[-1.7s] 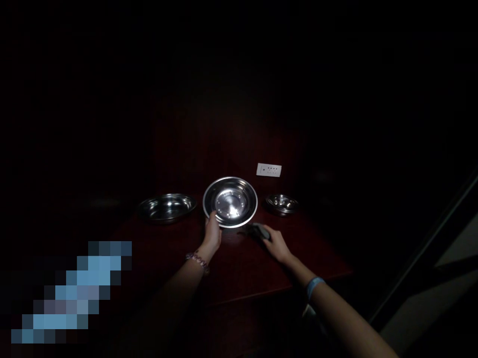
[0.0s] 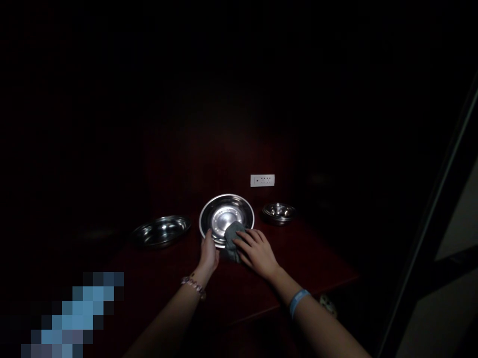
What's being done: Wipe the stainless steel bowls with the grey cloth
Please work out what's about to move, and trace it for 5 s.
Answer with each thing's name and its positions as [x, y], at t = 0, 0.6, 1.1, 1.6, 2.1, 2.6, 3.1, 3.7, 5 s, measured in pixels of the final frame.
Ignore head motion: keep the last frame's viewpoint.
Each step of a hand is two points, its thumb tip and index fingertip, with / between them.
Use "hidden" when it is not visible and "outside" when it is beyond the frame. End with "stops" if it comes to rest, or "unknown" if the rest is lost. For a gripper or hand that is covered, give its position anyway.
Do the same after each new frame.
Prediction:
large stainless steel bowl: [226, 221] [237, 214] [249, 223] [250, 222] [243, 219] [253, 217] [252, 219] [250, 220] [254, 217]
grey cloth: [235, 241] [253, 224] [264, 229] [258, 234] [248, 241] [262, 237] [254, 236] [264, 233] [265, 235]
left hand: [212, 229]/[218, 225] [231, 229]/[236, 226] [233, 229]/[230, 219] [247, 240]/[235, 222] [230, 229]/[231, 227] [235, 229]/[234, 219] [244, 236]/[246, 234] unknown
right hand: [240, 255]/[232, 241] [259, 233]/[253, 231] [261, 229]/[261, 229] [257, 228]/[252, 234] [252, 234]/[250, 230] [262, 229]/[261, 224] [256, 231]/[255, 225] [263, 229]/[261, 227] [265, 228]/[261, 229]

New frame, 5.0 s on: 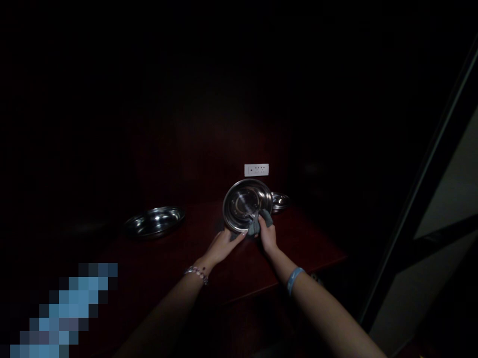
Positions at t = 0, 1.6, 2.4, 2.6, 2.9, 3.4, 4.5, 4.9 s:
large stainless steel bowl: [248, 206] [224, 201] [243, 207] [242, 206] [241, 206] [237, 212] stops
grey cloth: [259, 223] [247, 227] [249, 229] [250, 229] [248, 231] [251, 229] [249, 230] [256, 226]
left hand: [244, 232]/[239, 218] [218, 218]/[215, 212] [233, 225]/[234, 226] unknown
right hand: [259, 216]/[256, 218] [252, 220]/[249, 216] [249, 222]/[247, 223] [250, 222]/[247, 223] [247, 224]/[244, 225] [251, 222]/[248, 222] [248, 223]/[247, 226] [257, 219]/[255, 215]

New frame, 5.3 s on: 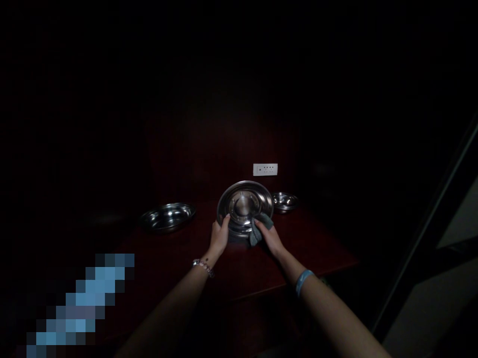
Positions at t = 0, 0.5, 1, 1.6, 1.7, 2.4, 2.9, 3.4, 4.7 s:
grey cloth: [259, 228] [257, 230] [262, 226] [259, 228] [257, 228] [259, 227] [263, 226] [265, 225] [270, 222]
left hand: [229, 214]/[232, 214] [239, 223]/[242, 222] [242, 222]/[243, 216] [243, 225]/[244, 221] [240, 224]/[243, 223] [239, 222]/[243, 221] [230, 214]/[233, 220] [253, 235]/[255, 225] [249, 227]/[249, 218]
right hand: [256, 221]/[254, 215] [256, 222]/[256, 217] [262, 219]/[261, 216] [258, 221]/[257, 216] [256, 222]/[254, 218] [259, 220]/[257, 216] [262, 219]/[261, 214] [265, 218]/[265, 213] [271, 218]/[270, 215]

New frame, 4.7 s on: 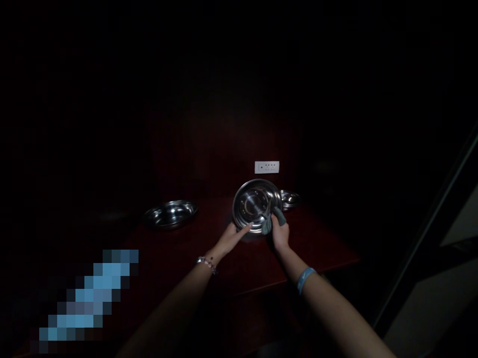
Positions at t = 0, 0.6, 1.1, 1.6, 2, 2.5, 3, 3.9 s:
large stainless steel bowl: [256, 207] [254, 208] [253, 208] [250, 207] [250, 210] [253, 216] [256, 222] [255, 221]
grey cloth: [272, 220] [269, 222] [266, 222] [262, 225] [269, 219] [265, 216] [265, 216] [252, 214]
left hand: [251, 224]/[251, 215] [239, 223]/[242, 223] [249, 224]/[245, 212] [239, 220]/[242, 218] [236, 219]/[238, 217] unknown
right hand: [273, 216]/[272, 213] [268, 216]/[267, 213] [267, 216]/[265, 215] [259, 219]/[257, 220] [270, 216]/[273, 213] [270, 222]/[271, 211] [271, 222]/[270, 205] [250, 229]/[251, 216]

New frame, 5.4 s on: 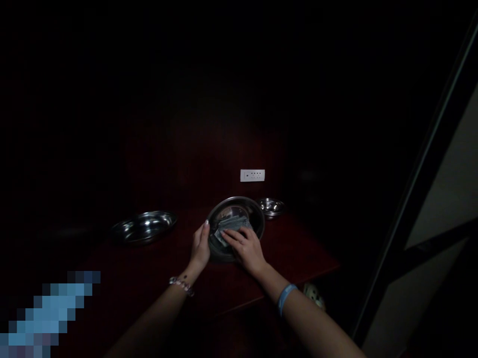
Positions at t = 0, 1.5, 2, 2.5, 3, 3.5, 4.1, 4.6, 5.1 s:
large stainless steel bowl: [235, 228] [229, 220] [227, 216] [241, 225] [243, 226] [241, 228] [242, 231] [230, 223] [224, 216]
grey cloth: [232, 228] [216, 240] [242, 224] [240, 215] [230, 224] [249, 234] [242, 219] [243, 226] [228, 249]
left hand: [208, 223]/[215, 225] [200, 224]/[209, 229] [196, 224]/[204, 224] [211, 222]/[222, 224] [215, 224]/[225, 223] [216, 224]/[222, 229] [217, 225]/[225, 227] [202, 223]/[212, 224] [195, 222]/[206, 221]
right hand: [233, 245]/[222, 234] [223, 250]/[216, 236] [252, 221]/[244, 220] [247, 219]/[248, 205] [227, 235]/[220, 222] [246, 234]/[246, 240] [241, 232]/[227, 222] [233, 242]/[234, 224] [236, 233]/[225, 235]

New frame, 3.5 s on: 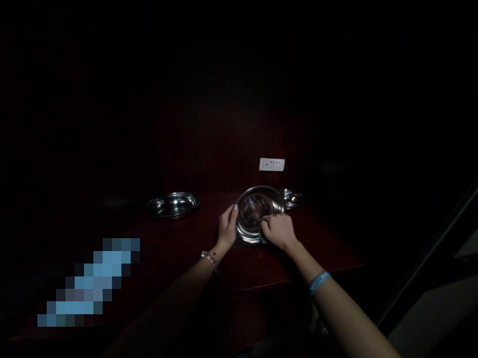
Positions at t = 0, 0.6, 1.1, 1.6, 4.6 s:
large stainless steel bowl: [260, 214] [261, 217] [249, 208] [243, 201] [256, 217]
grey cloth: [267, 221] [261, 205] [262, 213] [247, 232] [277, 200]
left hand: [236, 208]/[241, 213] [238, 208]/[244, 212] [224, 205]/[232, 208] [217, 203]/[226, 204] [237, 200]/[247, 202]
right hand: [264, 220]/[264, 226] [260, 218]/[246, 207] [252, 226]/[253, 210] [256, 218]/[245, 219] [274, 202]/[276, 187]

